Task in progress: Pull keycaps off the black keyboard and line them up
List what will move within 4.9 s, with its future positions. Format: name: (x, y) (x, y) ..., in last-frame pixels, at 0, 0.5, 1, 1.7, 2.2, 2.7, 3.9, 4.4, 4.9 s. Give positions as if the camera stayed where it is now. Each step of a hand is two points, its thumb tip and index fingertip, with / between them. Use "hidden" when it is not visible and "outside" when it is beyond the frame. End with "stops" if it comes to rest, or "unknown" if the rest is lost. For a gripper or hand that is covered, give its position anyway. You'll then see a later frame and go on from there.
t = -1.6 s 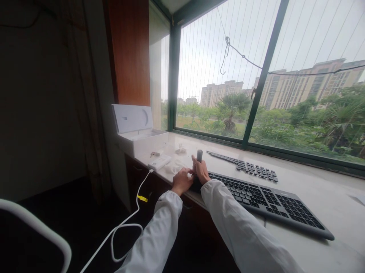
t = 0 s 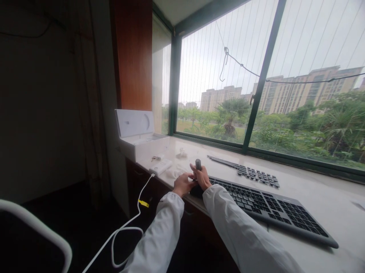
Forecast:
dark pen-shaped keycap puller: (198, 166) (199, 166) (200, 165) (201, 166) (200, 167) (203, 166) (320, 192) (315, 195) (306, 193)
left hand: (198, 182)/(196, 179) (198, 182)/(196, 178) (199, 182)/(196, 179) (199, 182)/(197, 179) (198, 183)/(197, 179) (198, 183)/(197, 180) (190, 179)/(190, 168) (189, 179)/(189, 170) (187, 177)/(188, 170)
right hand: (190, 164)/(196, 173) (191, 164)/(196, 173) (192, 163)/(197, 173) (193, 163)/(198, 173) (192, 164)/(197, 173) (194, 163)/(198, 173) (310, 195)/(311, 196) (308, 195)/(310, 202) (299, 190)/(305, 198)

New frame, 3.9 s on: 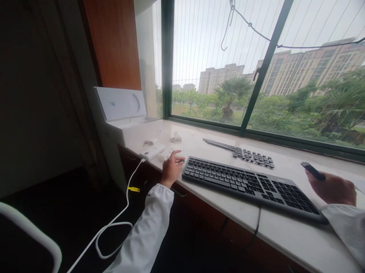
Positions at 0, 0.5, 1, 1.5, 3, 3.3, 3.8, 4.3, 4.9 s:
dark pen-shaped keycap puller: (314, 171) (309, 174) (301, 173) (298, 172) (290, 171) (291, 171) (289, 171) (288, 167) (296, 163)
black keycap: (179, 161) (178, 161) (178, 159) (197, 143) (203, 138) (204, 138) stops
left hand: (182, 163)/(182, 152) (182, 163)/(182, 154) (179, 161)/(180, 154) (200, 145)/(201, 143) (203, 141)/(204, 137) (204, 141)/(205, 137) (202, 140)/(203, 136) (218, 147)/(219, 145) (253, 184)/(248, 182)
right hand: (304, 174)/(304, 175) (302, 175)/(302, 181) (295, 170)/(299, 178) (298, 173)/(295, 178) (293, 172)/(290, 177) (294, 172)/(291, 177) (292, 172)/(290, 176) (293, 170)/(288, 175) (291, 162)/(289, 170)

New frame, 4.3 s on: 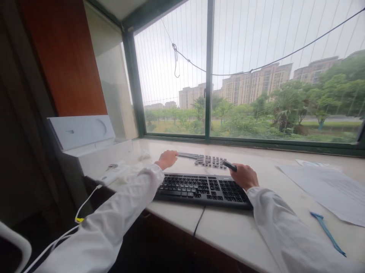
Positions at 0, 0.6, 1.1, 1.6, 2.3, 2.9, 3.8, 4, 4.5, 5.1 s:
dark pen-shaped keycap puller: (230, 166) (228, 162) (214, 163) (211, 164) (205, 165) (200, 167) (203, 166) (204, 166) (199, 166) (190, 175)
black keycap: hidden hidden hidden hidden hidden hidden hidden (192, 188) (184, 182) (180, 182)
left hand: (176, 159)/(178, 157) (197, 188)/(197, 187) (191, 187)/(196, 186) (191, 187)/(195, 186) (192, 188)/(195, 186) (195, 189)/(195, 185) (196, 190)/(194, 186) (196, 189)/(195, 187) (190, 181)/(188, 179) (187, 183)/(182, 177)
right hand: (232, 167)/(232, 173) (224, 161)/(226, 169) (204, 158)/(209, 168) (201, 159)/(205, 170) unknown

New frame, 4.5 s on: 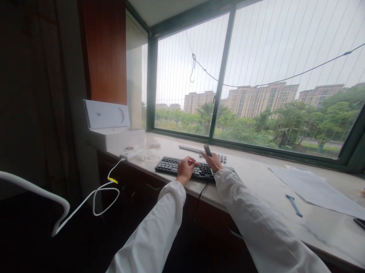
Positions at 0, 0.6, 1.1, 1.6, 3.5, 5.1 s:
dark pen-shaped keycap puller: (208, 152) (199, 159) (201, 158) (202, 157) hidden (216, 157)
black keycap: (194, 163) (191, 163) (192, 161) (193, 160) (195, 151) (196, 145)
left hand: (199, 163)/(197, 162) (196, 164)/(193, 159) (195, 165)/(191, 156) (198, 164)/(193, 156) (196, 153)/(196, 152) (198, 145)/(198, 145)
right hand: (199, 153)/(205, 161) (194, 162)/(201, 167) (194, 161)/(201, 167) (195, 159)/(198, 164) unknown

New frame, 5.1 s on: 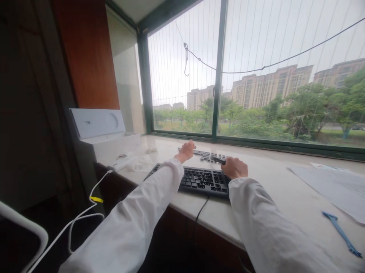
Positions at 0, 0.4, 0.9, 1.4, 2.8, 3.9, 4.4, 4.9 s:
dark pen-shaped keycap puller: (218, 161) (215, 156) (217, 160) (223, 155) (224, 155) (228, 164) (228, 163) hidden
black keycap: (194, 147) (198, 148) (203, 154) (204, 156) (206, 157) (200, 156) (201, 156) hidden
left hand: (196, 147)/(196, 148) (201, 149)/(202, 147) (206, 158)/(206, 152) (209, 160)/(204, 154) (207, 158)/(208, 155) (201, 158)/(201, 156) (201, 155)/(202, 155) (198, 151)/(199, 151)
right hand: (224, 165)/(225, 165) (217, 157)/(217, 159) (216, 160)/(215, 160) (217, 156)/(217, 158) (220, 158)/(219, 161) (236, 167)/(236, 169) (235, 168)/(236, 168) unknown

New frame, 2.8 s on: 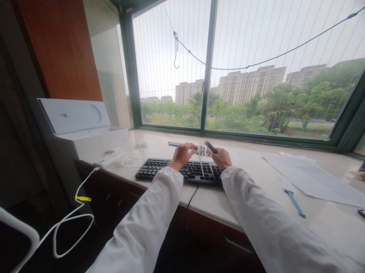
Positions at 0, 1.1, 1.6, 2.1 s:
dark pen-shaped keycap puller: (211, 148) (215, 156) (214, 155) hidden
left hand: (197, 151)/(197, 148) (190, 151)/(190, 149) (190, 149)/(191, 149) (188, 145)/(188, 145)
right hand: (207, 151)/(207, 154) (221, 158)/(221, 160) (221, 159)/(221, 159) unknown

